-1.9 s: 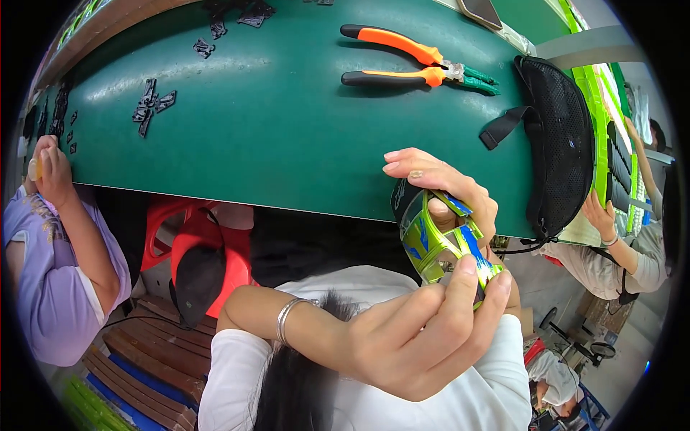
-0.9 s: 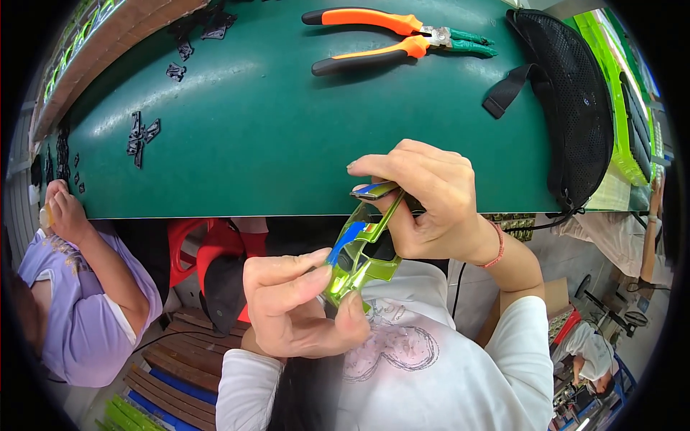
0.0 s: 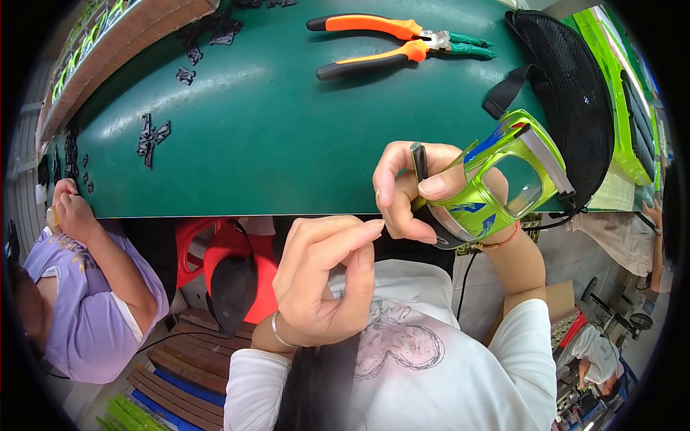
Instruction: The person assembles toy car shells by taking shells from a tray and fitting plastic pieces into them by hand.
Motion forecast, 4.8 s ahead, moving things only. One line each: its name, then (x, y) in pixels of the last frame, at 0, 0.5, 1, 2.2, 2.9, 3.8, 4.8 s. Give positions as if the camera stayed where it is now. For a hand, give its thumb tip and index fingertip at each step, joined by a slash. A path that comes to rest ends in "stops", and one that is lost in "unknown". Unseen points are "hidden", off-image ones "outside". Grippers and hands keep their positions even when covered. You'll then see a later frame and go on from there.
lime green toy car shell: (498, 183) (368, 248) hidden outside outside hidden hidden
lime green toy car shell: hidden hidden hidden hidden (329, 138) (338, 178) (333, 181)
small black plastic piece: (162, 133) (162, 133) (162, 133) (162, 133) (162, 133) (178, 148) (203, 148)
left hand: (360, 240)/(375, 222) (376, 294)/(354, 231) unknown
right hand: (431, 191)/(381, 201) (357, 209)/(322, 191) (361, 101)/(352, 34) (341, 143)/(331, 124) (374, 178)/(377, 155) (382, 205)/(374, 192) (383, 207)/(377, 189)

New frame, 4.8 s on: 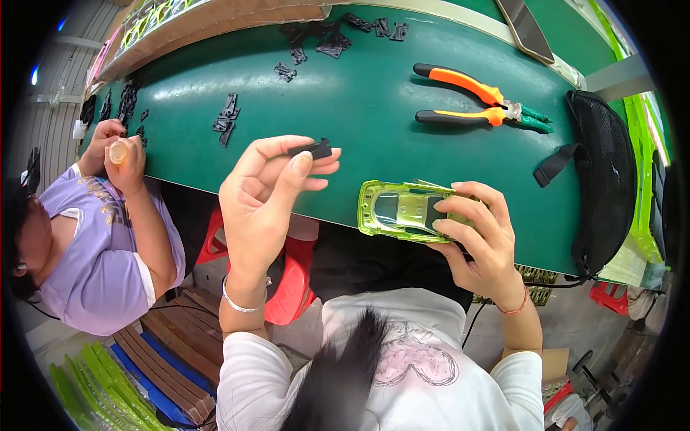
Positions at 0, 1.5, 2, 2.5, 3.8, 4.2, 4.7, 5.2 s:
lime green toy car shell: (412, 212) (427, 212) (425, 212) (426, 211) (425, 210) (419, 217) (410, 215) (405, 212)
small black plastic piece: (310, 151) (428, 195) (425, 196) (425, 196) (426, 230) (421, 237) (418, 233) (415, 227)
left hand: (310, 156)/(314, 142) (401, 194)/(404, 193) (398, 196)/(399, 197) (399, 195)/(402, 196) (400, 224)/(408, 212) (390, 240)/(403, 231) (377, 241)/(398, 230) (373, 256)/(396, 228)
right hand: (438, 242)/(442, 227) (457, 186)/(437, 177) (451, 186)/(437, 177) (454, 185)/(440, 176) (434, 241)/(444, 226) (439, 242)/(444, 239) (436, 245)/(441, 241) (432, 249)/(438, 239)

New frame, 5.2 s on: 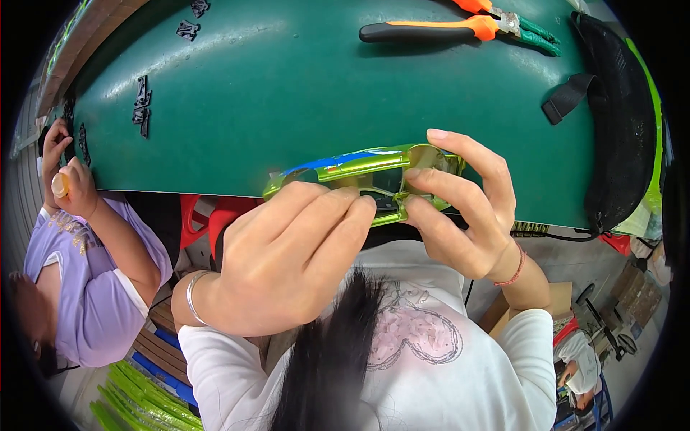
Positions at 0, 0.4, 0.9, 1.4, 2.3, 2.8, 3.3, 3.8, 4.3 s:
lime green toy car shell: (367, 178) (368, 174) (366, 183) (363, 185) (373, 158) (383, 159) (390, 169) (407, 217) (388, 160)
left hand: (336, 236)/(359, 199) (337, 238)/(363, 200) (333, 253)/(360, 205) (333, 245)/(358, 205) (371, 203)/(375, 188) (365, 207)/(364, 185) (382, 207)/(391, 161) (395, 142)/(416, 135) (168, 45)/(174, 30)
right hand: (416, 212)/(422, 202) (419, 206)/(423, 199) (410, 212)/(398, 213) (413, 210)/(395, 214) (407, 215)/(408, 196) (409, 205)/(404, 179) (419, 198)/(419, 187) (458, 196)/(427, 220) (411, 202)/(414, 192)

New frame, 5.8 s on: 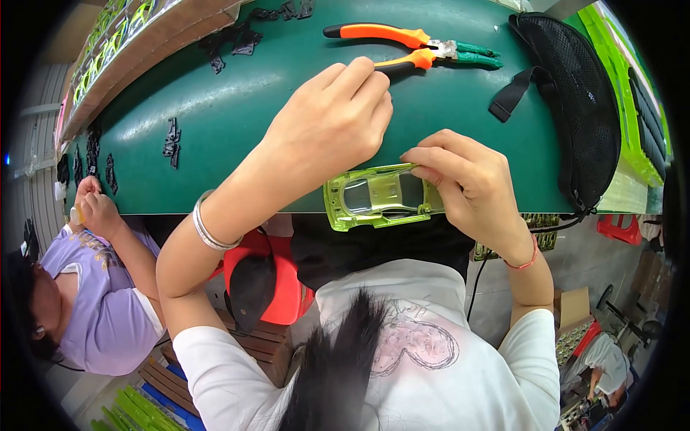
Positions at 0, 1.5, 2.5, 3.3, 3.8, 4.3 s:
lime green toy car shell: (385, 197) (389, 175) (388, 177) (380, 173) (383, 176) (395, 180)
left hand: (352, 117)/(376, 94) (372, 164)/(379, 160) (372, 168)/(377, 167) (357, 157)/(361, 150) (358, 153)/(362, 150) (370, 154)/(373, 142)
right hand: (423, 172)/(414, 162) (411, 145)/(400, 143) (408, 156)/(408, 149) (405, 153)/(406, 146) (409, 154)/(404, 147) (417, 158)/(414, 151)

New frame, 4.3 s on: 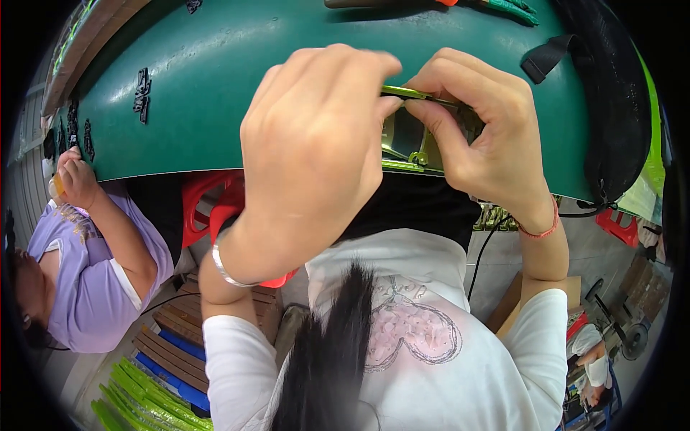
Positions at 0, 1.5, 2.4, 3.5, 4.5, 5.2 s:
lime green toy car shell: (399, 131) (368, 141) (378, 156) (379, 301) (526, 198) (390, 274)
left hand: (367, 95)/(371, 76) (336, 111)/(340, 100) (348, 127)/(349, 119) (379, 216)/(368, 198) (381, 184)/(392, 183) (377, 349)/(371, 258)
right hand: (430, 107)/(427, 97) (410, 109)/(406, 96) (402, 127)/(402, 114) (396, 224)/(382, 214) (448, 204)/(441, 256) (396, 227)/(374, 197)

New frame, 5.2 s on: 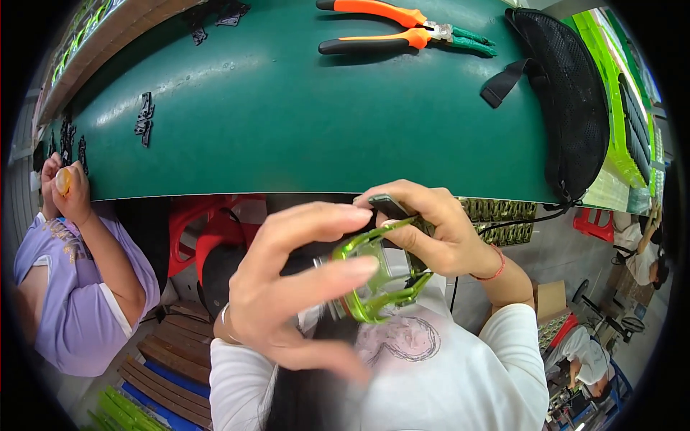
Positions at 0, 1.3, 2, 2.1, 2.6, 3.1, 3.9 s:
lime green toy car shell: (383, 269) outside outside outside outside outside hidden
lime green toy car shell: hidden outside hidden hidden (366, 97) (363, 138) (366, 139)
small black plastic piece: (146, 136) (146, 136) (146, 136) (146, 136) (146, 136) (146, 136) (170, 133)
left hand: (377, 338)/(368, 255) outside unknown
right hand: (382, 237)/(362, 214) (374, 127)/(366, 103) (372, 126)/(362, 106) (375, 121)/(363, 96) (388, 140)/(396, 120) (389, 179)/(388, 161) (403, 176)/(401, 159)

